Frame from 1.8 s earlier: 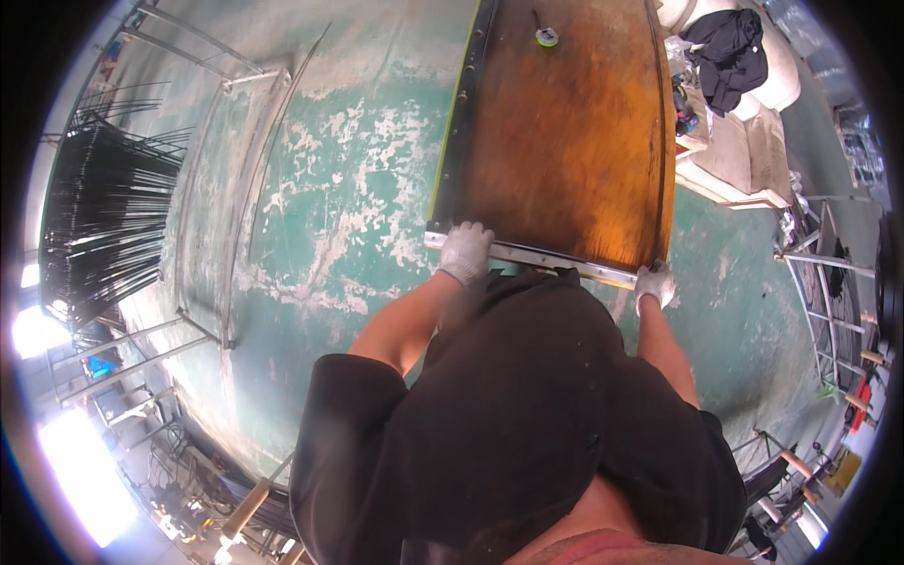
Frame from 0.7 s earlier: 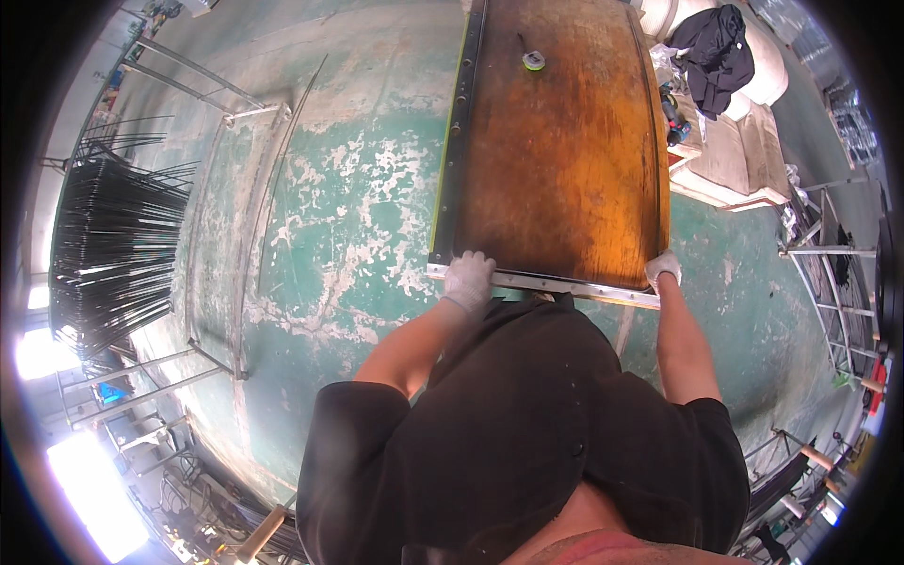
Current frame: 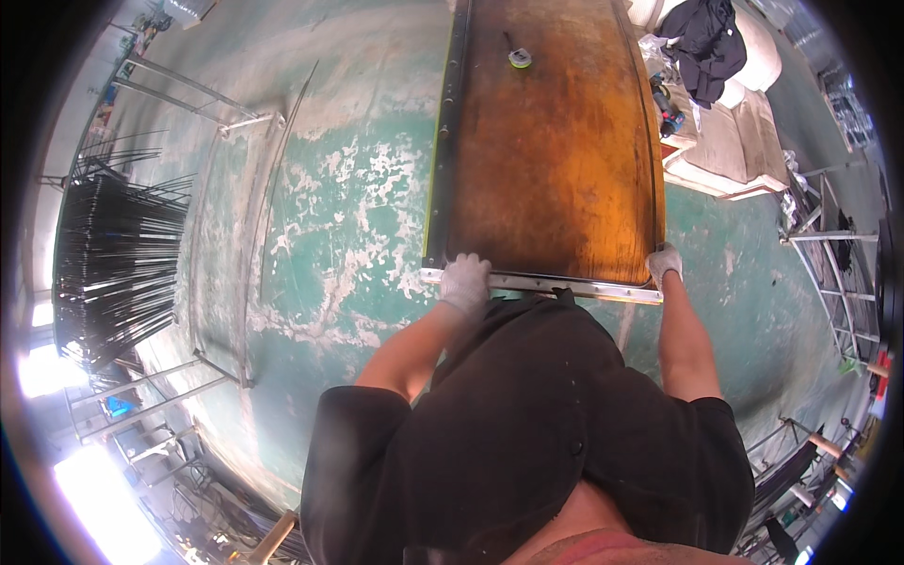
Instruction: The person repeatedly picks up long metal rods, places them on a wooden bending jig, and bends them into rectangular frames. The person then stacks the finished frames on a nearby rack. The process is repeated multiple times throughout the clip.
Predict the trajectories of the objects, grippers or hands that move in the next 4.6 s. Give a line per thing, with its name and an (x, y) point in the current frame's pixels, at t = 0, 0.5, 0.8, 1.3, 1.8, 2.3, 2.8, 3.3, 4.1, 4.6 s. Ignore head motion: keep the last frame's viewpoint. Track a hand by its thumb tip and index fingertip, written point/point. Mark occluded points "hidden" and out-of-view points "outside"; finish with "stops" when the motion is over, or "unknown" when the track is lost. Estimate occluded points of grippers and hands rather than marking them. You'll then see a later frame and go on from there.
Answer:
green and silver tape measure: (520, 58) (520, 58) (520, 58) (520, 58) (520, 58) (522, 61) (558, 207) (566, 181) (544, 212) (532, 241)
left hand: (486, 284)/(482, 272) (491, 291)/(480, 269) (481, 284)/(478, 272) (494, 226)/(486, 209) (507, 209)/(498, 189) (508, 211)/(500, 189) (509, 199)/(501, 187) (577, 201)/(570, 167) (557, 224)/(548, 207) (535, 252)/(525, 243)
right hand: (653, 258)/(655, 249) (646, 239)/(646, 242) (645, 241)/(648, 242) (595, 233)/(602, 219) (554, 137)/(559, 108) (517, 79)/(518, 61) (557, 214)/(552, 193) (557, 195)/(567, 176) (559, 236)/(556, 247) (593, 244)/(592, 244)

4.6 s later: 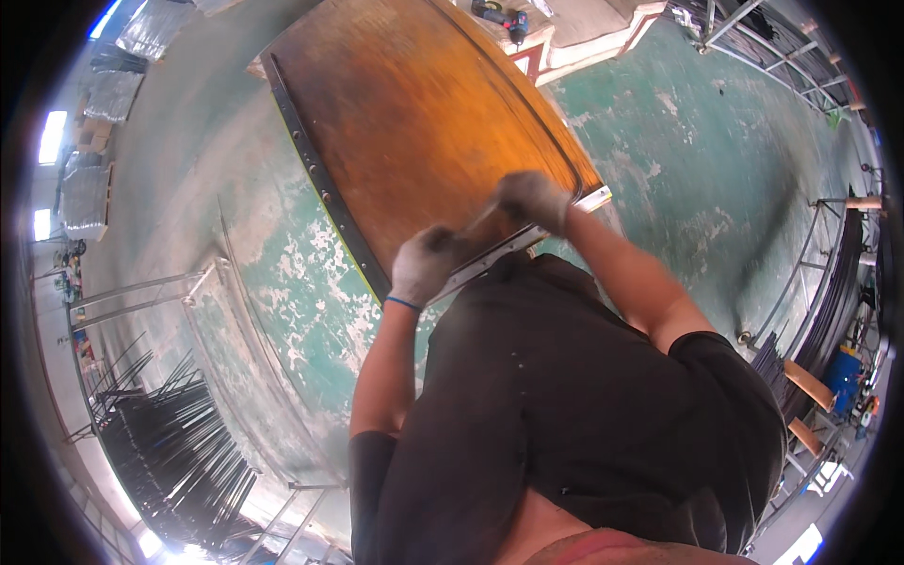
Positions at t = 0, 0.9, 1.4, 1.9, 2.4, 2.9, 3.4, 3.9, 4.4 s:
green and silver tape measure: (439, 242) (405, 277) (410, 259) (381, 274) (382, 275) (381, 275) (388, 268) hidden hidden
U-shaped black metal frame: (487, 251) (511, 242) (516, 244) (530, 236) (540, 233) (539, 235) (525, 235) (538, 229) (547, 233)
left hand: (458, 243)/(447, 239) (422, 270)/(414, 280) (427, 256)/(418, 264) (402, 269)/(395, 277) (391, 270)/(393, 277) (398, 272)/(394, 271) (399, 251)/(398, 264) (407, 247)/(393, 258) (420, 261)/(416, 257)
right hand: (500, 200)/(501, 198) (597, 167)/(603, 164) (598, 166)/(601, 163) (606, 162)/(611, 159) (613, 160)/(618, 156) (612, 163)/(617, 160) (598, 155)/(605, 154) (614, 126)/(611, 127) (627, 118)/(622, 128)

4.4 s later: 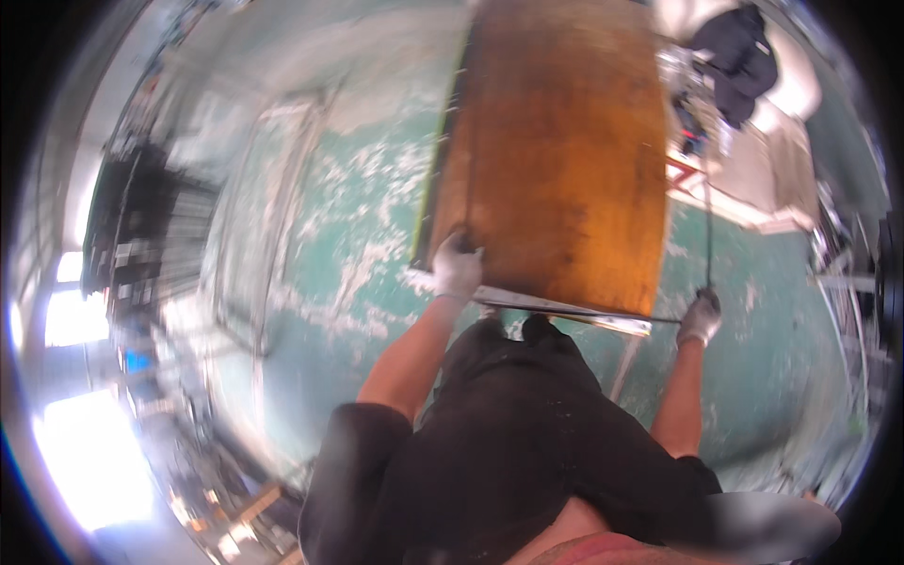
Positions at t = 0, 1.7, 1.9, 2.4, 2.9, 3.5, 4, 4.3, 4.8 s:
U-shaped black metal frame: (579, 314) (437, 488) (449, 502) (445, 505) (450, 503) (450, 503) (450, 503) hidden hidden
U-shaped black metal frame: hidden (359, 523) (357, 522) (352, 520) (348, 519) (393, 524) (333, 537) (336, 553) (390, 469)
left hand: (472, 252)/(471, 246) (494, 560)/(492, 557) (509, 563)/(508, 562) (531, 554)/(543, 550) (501, 552)/(501, 550) (436, 543)/(442, 541) (375, 521)/(373, 521) (349, 526)/(352, 523) (288, 543)/(278, 518)
right hand: (711, 287)/(701, 290) (344, 522)/(345, 515) (371, 544)/(372, 537) (382, 558)/(378, 553) (362, 553)/(357, 545) (328, 529)/(327, 525) (242, 556)/(245, 544) (221, 562)/(212, 544) (484, 294)/(481, 291)

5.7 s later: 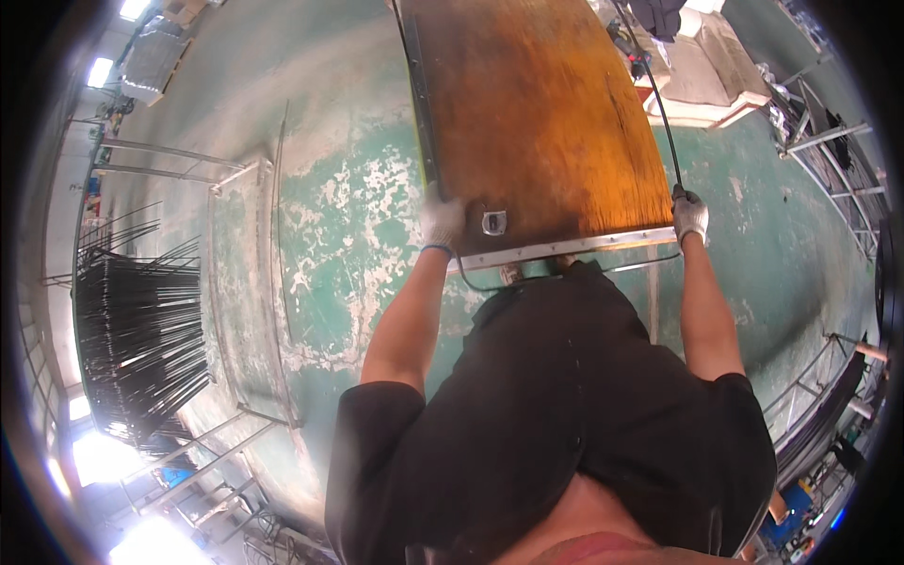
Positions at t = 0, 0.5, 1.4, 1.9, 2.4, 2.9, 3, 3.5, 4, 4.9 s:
green and silver tape measure: (494, 222) (498, 202) (524, 166) (524, 166) (524, 166) (524, 166) (524, 166) (524, 166) (524, 166) hidden
U-shaped black metal frame: (572, 275) (563, 251) (561, 245) (563, 244) (565, 244) (564, 243) (565, 244) (582, 243) (609, 200) (551, 503)
left hand: (457, 194)/(447, 183) (503, 221)/(506, 211) (506, 264)/(504, 254) (504, 266)/(505, 251) (509, 265)/(507, 252) (511, 265)/(506, 251) (511, 264)/(506, 251) (484, 234)/(470, 230) (376, 217)/(383, 210) (577, 558)/(573, 551)
right hand: (675, 182)/(673, 196) (656, 178)/(656, 188) (656, 209)/(661, 207) (659, 216)/(664, 212) (662, 215)/(667, 210) (660, 213)/(667, 206) (660, 207)/(666, 200) (686, 158)/(681, 167) (705, 115)/(697, 116) (417, 524)/(414, 516)

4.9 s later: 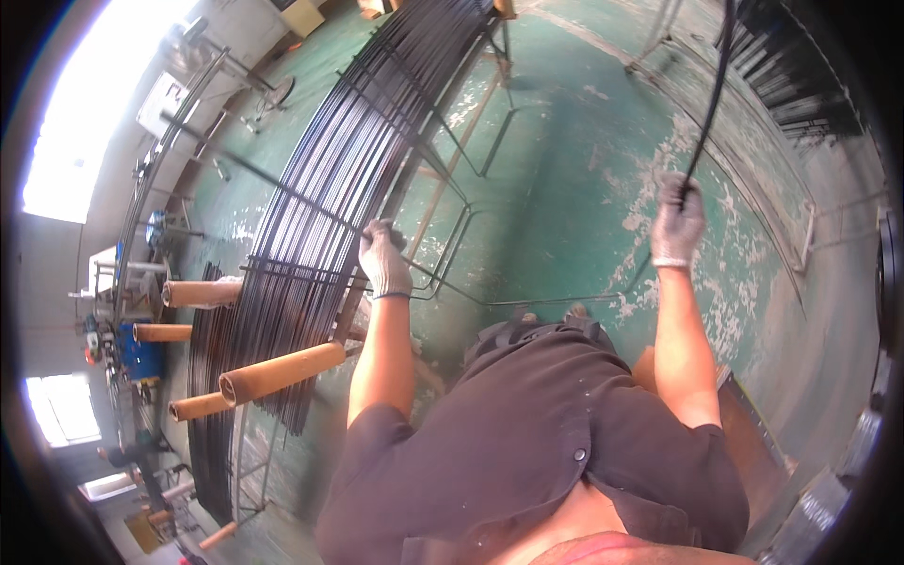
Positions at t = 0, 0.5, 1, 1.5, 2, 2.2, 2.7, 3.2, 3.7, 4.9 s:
U-shaped black metal frame: (551, 299) (452, 219) (422, 205) hidden hidden hidden hidden hidden hidden hidden
bundle of U-shaped black metal frames: (452, 251) (452, 251) (450, 245) (478, 216) (503, 130) (499, 124) (511, 121) (593, 69) (653, 48) (626, 5)
left hand: (375, 220)/(389, 223) (323, 304)/(330, 302) (325, 299)/(314, 298) (341, 255)/(347, 257) (389, 109)/(388, 113) (403, 99)/(395, 104) (404, 93)/(402, 101) outside outside outside
right hand: (673, 181)/(669, 180) (448, 125)/(450, 126) (384, 128)/(391, 110) (445, 82)/(444, 84) outside/(486, 0) outside (478, 2)/(483, 9) outside outside outside

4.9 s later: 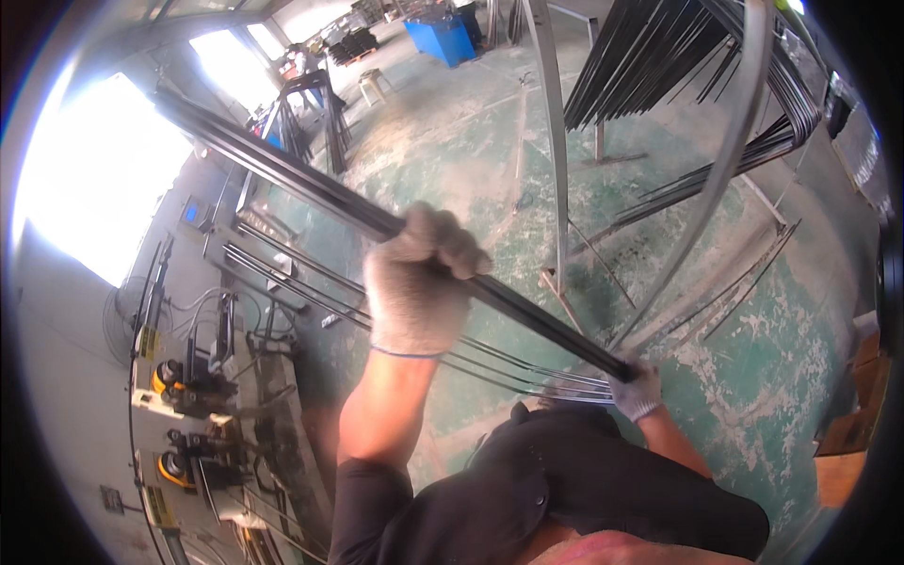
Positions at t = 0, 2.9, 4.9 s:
bundle of U-shaped black metal frames: (579, 388) (652, 124) hidden
left hand: (411, 208)/(430, 238) outside (405, 352)/(406, 355)

